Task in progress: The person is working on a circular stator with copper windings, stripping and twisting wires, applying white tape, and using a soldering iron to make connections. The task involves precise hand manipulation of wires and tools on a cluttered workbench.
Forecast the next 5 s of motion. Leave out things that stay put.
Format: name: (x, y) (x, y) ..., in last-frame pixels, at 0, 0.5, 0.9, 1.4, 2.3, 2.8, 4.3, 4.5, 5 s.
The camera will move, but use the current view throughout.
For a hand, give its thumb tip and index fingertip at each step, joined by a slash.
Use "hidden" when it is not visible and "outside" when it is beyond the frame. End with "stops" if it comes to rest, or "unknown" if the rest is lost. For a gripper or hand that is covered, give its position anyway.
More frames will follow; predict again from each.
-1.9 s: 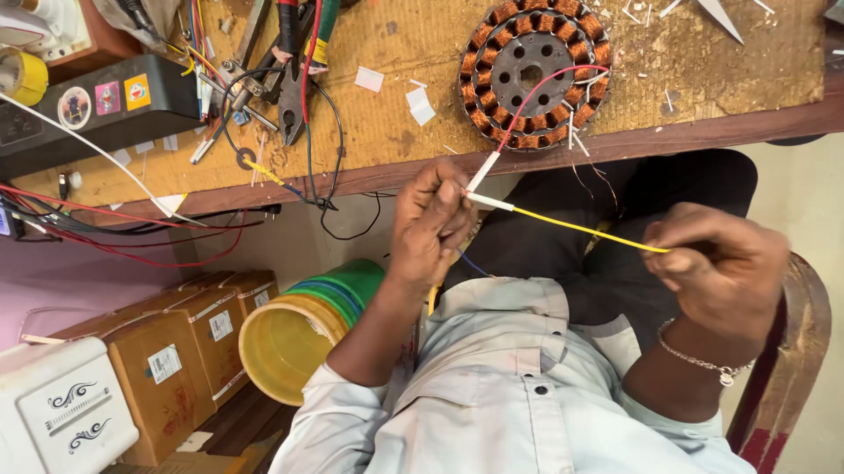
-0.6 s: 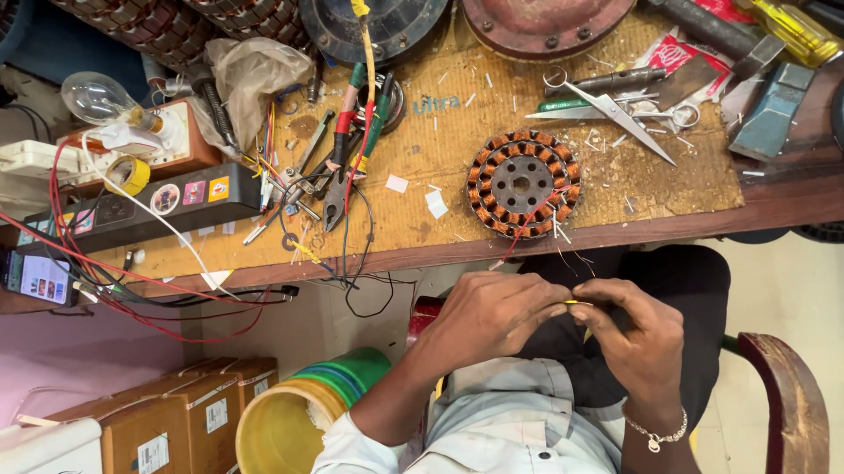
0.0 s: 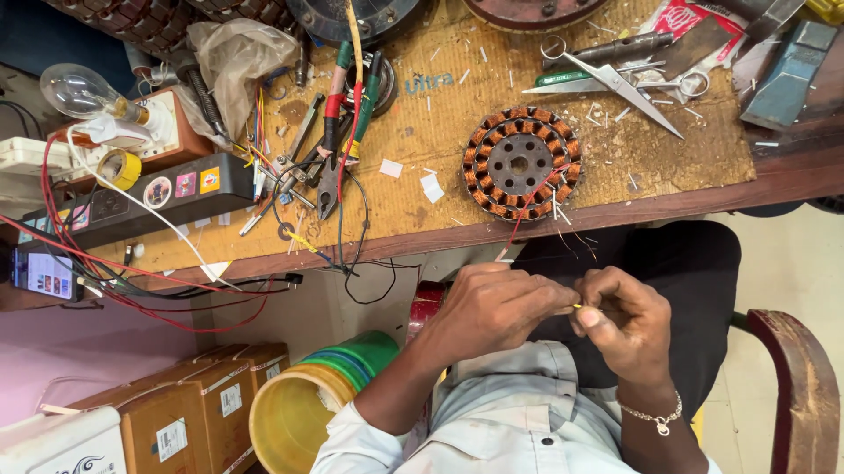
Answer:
yellow wire with white sleeve: (576, 307) (561, 298) (433, 233) (448, 233) (454, 246) (445, 248) (540, 206) hidden hidden
left hand: (564, 313)/(566, 301) (544, 299)/(548, 292) (413, 202)/(418, 195) (424, 193)/(433, 188) (441, 214)/(449, 211) (428, 217)/(435, 211) (532, 215)/(543, 195) (548, 202)/(563, 183) (554, 201)/(560, 183)
right hand: (584, 310)/(595, 313) (563, 308)/(574, 309) (756, 293)/(735, 296) (573, 213)/(581, 204) (555, 233)/(575, 217) (545, 236)/(565, 225) (620, 213)/(630, 216) (610, 231)/(619, 230) (608, 189)/(626, 192)

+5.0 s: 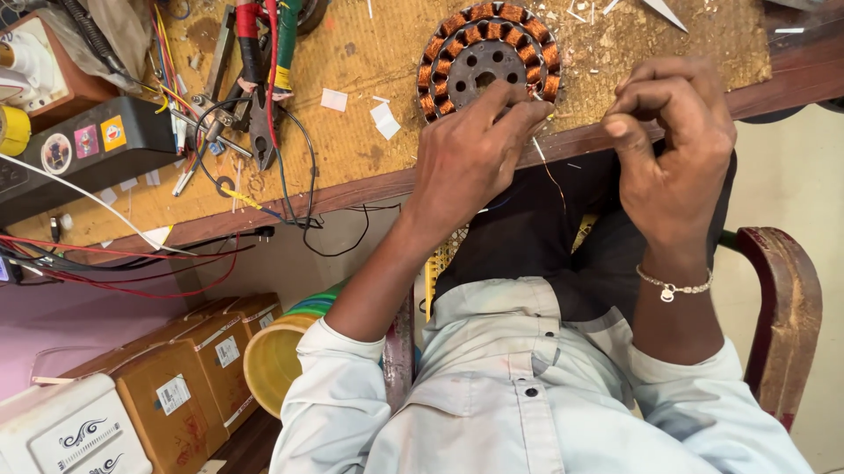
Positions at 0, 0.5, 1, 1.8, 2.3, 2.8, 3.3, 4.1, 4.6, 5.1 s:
yellow wire with white sleeve: hidden hidden (543, 104) hidden hidden hidden hidden hidden hidden (501, 144)
left hand: (536, 128)/(542, 104) (539, 117)/(535, 101) (541, 114)/(538, 96) (539, 119)/(541, 102) (520, 114)/(527, 94) (520, 119)/(524, 102) (516, 121)/(519, 100) (541, 121)/(536, 103) (530, 115)/(536, 96) (531, 115)/(533, 98)
right hand: (602, 109)/(623, 109) (584, 106)/(587, 111) (583, 114)/(591, 110) (595, 74)/(598, 69) (540, 130)/(547, 127) (544, 118)/(554, 112) (550, 93)/(560, 87) (568, 84)/(577, 74) (556, 111)/(569, 105) (552, 87)/(566, 83)

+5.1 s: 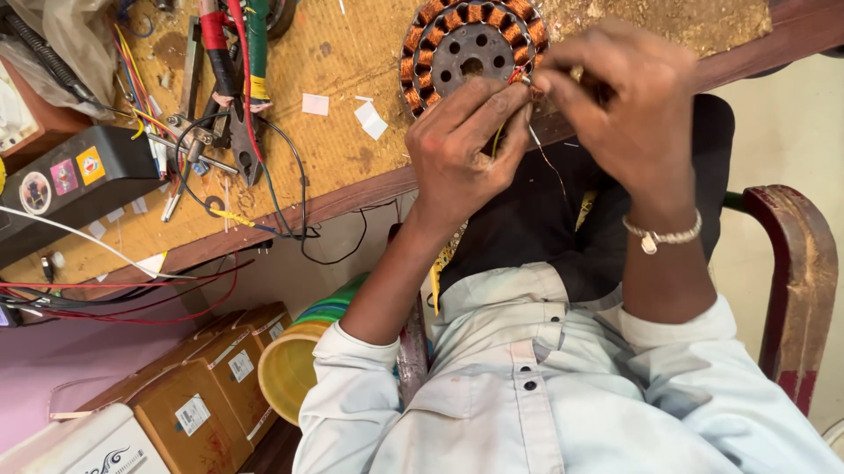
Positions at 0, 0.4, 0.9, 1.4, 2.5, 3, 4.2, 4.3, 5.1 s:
yellow wire with white sleeve: (497, 140) (496, 142) hidden hidden hidden hidden (508, 125) (501, 119) (496, 126)
right hand: (544, 75)/(558, 69) (551, 89)/(561, 82) (545, 74)/(555, 65) (547, 83)/(556, 77) (544, 98)/(557, 91) (538, 85)/(554, 77) (560, 96)/(563, 82) (552, 91)/(559, 77) (547, 85)/(548, 75)

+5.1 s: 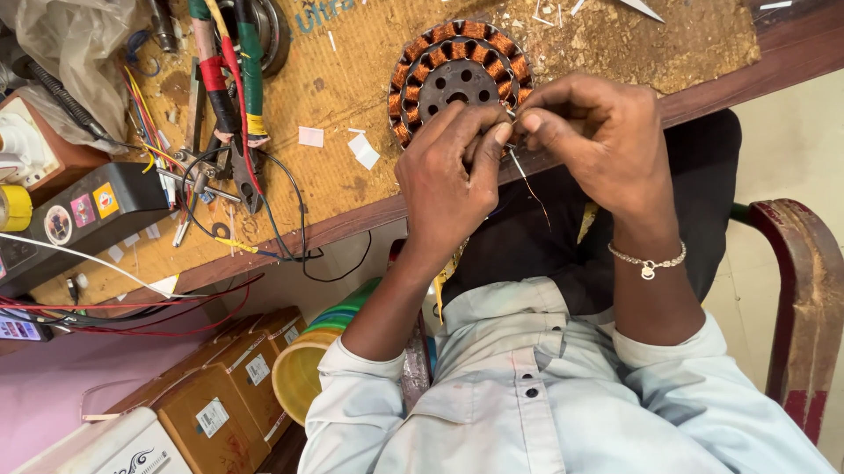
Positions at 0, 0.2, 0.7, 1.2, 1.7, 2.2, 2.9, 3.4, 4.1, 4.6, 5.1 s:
left hand: (504, 126)/(499, 118) (502, 122)/(497, 116) (503, 122)/(495, 119) (505, 124)/(498, 119) (504, 125)/(499, 122) (500, 127)/(495, 122) (497, 133)/(495, 125) (498, 140)/(493, 132) (493, 140)/(491, 130) (497, 140)/(492, 127) (502, 141)/(492, 128)
right hand: (529, 114)/(529, 104) (531, 116)/(531, 112) (534, 118)/(540, 97) (531, 110)/(549, 101) (536, 120)/(549, 113) (517, 118)/(526, 111) (531, 113)/(530, 106) (514, 127)/(522, 124) (515, 133)/(516, 127) (525, 112)/(520, 109) (521, 125)/(532, 140)

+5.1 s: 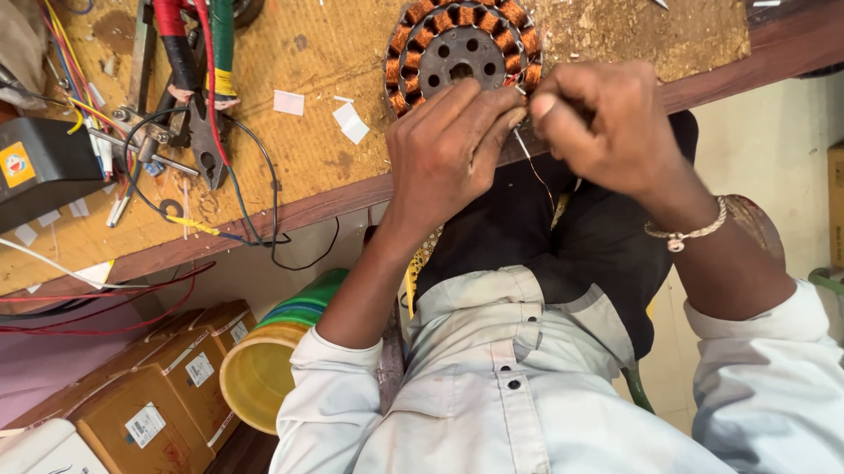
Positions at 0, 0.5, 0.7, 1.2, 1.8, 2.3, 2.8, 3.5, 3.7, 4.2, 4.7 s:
yellow wire with white sleeve: hidden hidden (509, 117) (519, 106) (515, 104) (507, 117) (508, 110) (485, 118) stops
blue wire with white sleeve: hidden hidden hidden hidden hidden hidden hidden hidden hidden (490, 245) (478, 226)
left hand: (518, 113)/(512, 97) (515, 106)/(509, 99) (522, 123)/(517, 91) (514, 114)/(507, 86) (517, 115)/(510, 94) (523, 106)/(515, 87) (522, 101)/(523, 83) (450, 161)/(446, 145) (446, 211)/(445, 203) (465, 157)/(510, 59) (471, 160)/(491, 28)
right hand: (537, 98)/(546, 115) (535, 108)/(538, 96) (539, 89)/(545, 89) (535, 110)/(540, 84) (551, 81)/(574, 94) (591, 67)/(586, 80) (541, 95)/(559, 78) (646, 170)/(621, 195) (500, 194)/(503, 171) (484, 263)/(496, 242) (492, 240)/(489, 219)

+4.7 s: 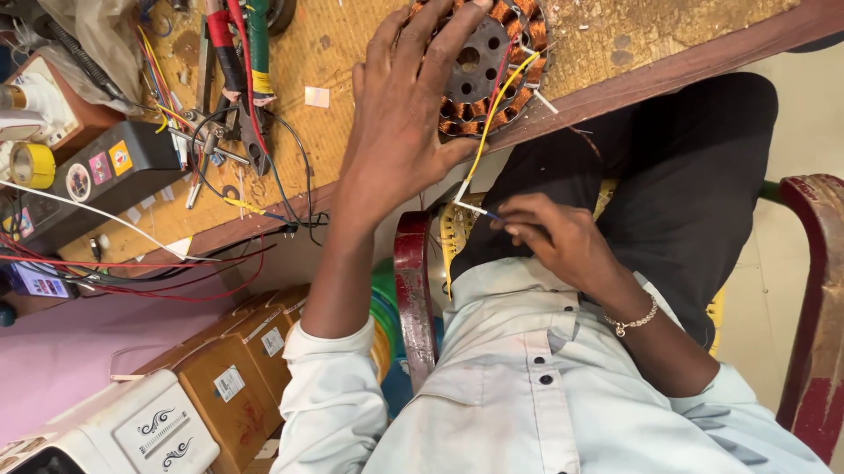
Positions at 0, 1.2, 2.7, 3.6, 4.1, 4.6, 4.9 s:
blue wire with white sleeve: (493, 216) (519, 228) (533, 219) (430, 196) (369, 182) (537, 91) (558, 90)
left hand: (477, 150)/(474, 18) (543, 228)/(540, 171) (506, 239)/(513, 220) (396, 163)/(392, 139) (360, 167)/(350, 148) (523, 112)/(530, 86) (546, 109)/(554, 80)
right hand: (508, 230)/(504, 209) (537, 235)/(541, 221) (538, 218)/(552, 205) (634, 227)/(636, 214) (574, 134)/(599, 102) (607, 118)/(633, 105) (594, 113)/(603, 101)

